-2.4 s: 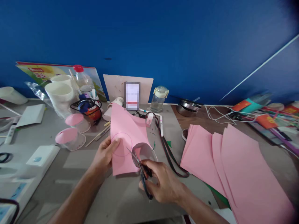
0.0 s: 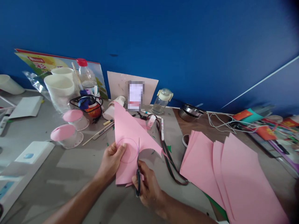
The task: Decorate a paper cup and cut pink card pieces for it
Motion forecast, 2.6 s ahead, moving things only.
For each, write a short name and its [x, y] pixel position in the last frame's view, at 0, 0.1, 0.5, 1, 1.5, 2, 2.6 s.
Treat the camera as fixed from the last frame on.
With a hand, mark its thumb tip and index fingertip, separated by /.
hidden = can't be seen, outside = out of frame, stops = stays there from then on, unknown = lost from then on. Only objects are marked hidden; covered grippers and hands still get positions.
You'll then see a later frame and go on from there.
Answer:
pink card sheet with a drawn circle: [130, 139] [130, 139] [131, 139] [131, 139] [132, 140] [133, 144] [132, 145]
right hand: [129, 177]/[128, 168] [130, 175]/[129, 167] [132, 174]/[129, 167] [134, 173]/[132, 169] [135, 173]/[134, 170] [135, 173]/[137, 171] [135, 173]/[141, 174]

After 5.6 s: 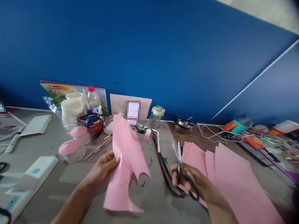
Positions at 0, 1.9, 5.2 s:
pink card sheet with a drawn circle: [125, 161] [127, 159] [131, 155]
black-handled scissors: [182, 171] [146, 127] [125, 179]
left hand: [122, 158]/[124, 154] [114, 150]/[112, 160] [114, 147]/[109, 160]
right hand: [163, 178]/[159, 170] [149, 131]/[144, 124] [123, 187]/[116, 186]

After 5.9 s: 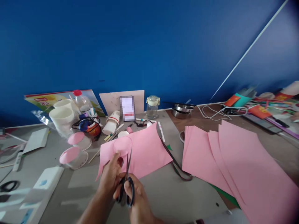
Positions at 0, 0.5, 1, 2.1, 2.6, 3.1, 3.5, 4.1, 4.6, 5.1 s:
pink card sheet with a drawn circle: [135, 152] [138, 152] [139, 156] [129, 153] [130, 155] [130, 155] [133, 160] [134, 157] stops
black-handled scissors: [127, 178] [130, 177] [132, 179] [147, 177] [147, 185] [145, 184] [143, 181] [141, 180] stops
right hand: [127, 181]/[118, 181] [129, 181]/[123, 177] [127, 186]/[126, 182] [151, 190]/[143, 180] [152, 199]/[151, 198] [144, 193]/[138, 190] [142, 185]/[135, 185] [139, 186]/[135, 184] stops

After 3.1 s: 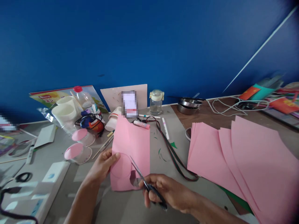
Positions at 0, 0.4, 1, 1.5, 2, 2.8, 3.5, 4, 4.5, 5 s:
pink card sheet with a drawn circle: [131, 152] [134, 157] [135, 154] [135, 155] [134, 154] [133, 156] [132, 157] [132, 156] [131, 158] [130, 154]
black-handled scissors: [146, 184] [144, 180] [142, 179] [141, 179] [141, 177] [141, 177] [140, 178] [141, 180] [143, 181] [139, 175]
left hand: [121, 153]/[122, 157] [126, 156]/[125, 160] [128, 155]/[127, 160] [129, 155]/[129, 159] [129, 154]/[128, 159] [129, 154]/[128, 158] [127, 154]/[125, 159] [128, 156]/[125, 161] [127, 157]/[127, 164] [124, 154]/[125, 157]
right hand: [144, 193]/[139, 188] [142, 186]/[136, 184] [139, 187]/[136, 183] [138, 188]/[136, 183] [138, 186]/[137, 182] [139, 184]/[137, 182] [135, 186]/[137, 184] [138, 191]/[138, 187] [138, 191]/[140, 187] [138, 183]/[136, 180]

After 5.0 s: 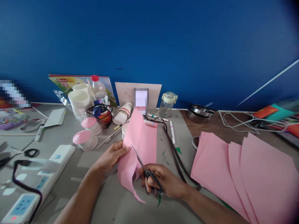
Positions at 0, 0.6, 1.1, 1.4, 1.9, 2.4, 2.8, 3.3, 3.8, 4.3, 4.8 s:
left hand: [132, 149]/[132, 152] [131, 149]/[131, 152] [131, 149]/[131, 152] [131, 149]/[131, 152] [129, 151]/[128, 154] [129, 145]/[128, 151] [129, 145]/[126, 152] [129, 146]/[125, 154] [129, 147]/[125, 154] [129, 148]/[123, 156] [128, 147]/[130, 149]
right hand: [146, 180]/[140, 176] [148, 178]/[140, 176] [148, 179]/[138, 178] [146, 180]/[139, 179] [141, 182]/[139, 180] [140, 182]/[139, 180] [142, 186]/[139, 182] [143, 186]/[140, 183] [143, 186]/[140, 184] [142, 187]/[140, 185] [143, 179]/[141, 177]

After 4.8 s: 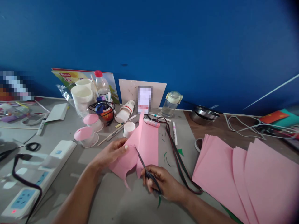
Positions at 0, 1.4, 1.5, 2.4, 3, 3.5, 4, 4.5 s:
left hand: [130, 147]/[131, 149] [136, 146]/[134, 152] [136, 146]/[133, 153] [133, 147]/[126, 154] [134, 149]/[126, 155] [135, 151]/[127, 158] [135, 153]/[127, 160] [135, 155]/[127, 162]

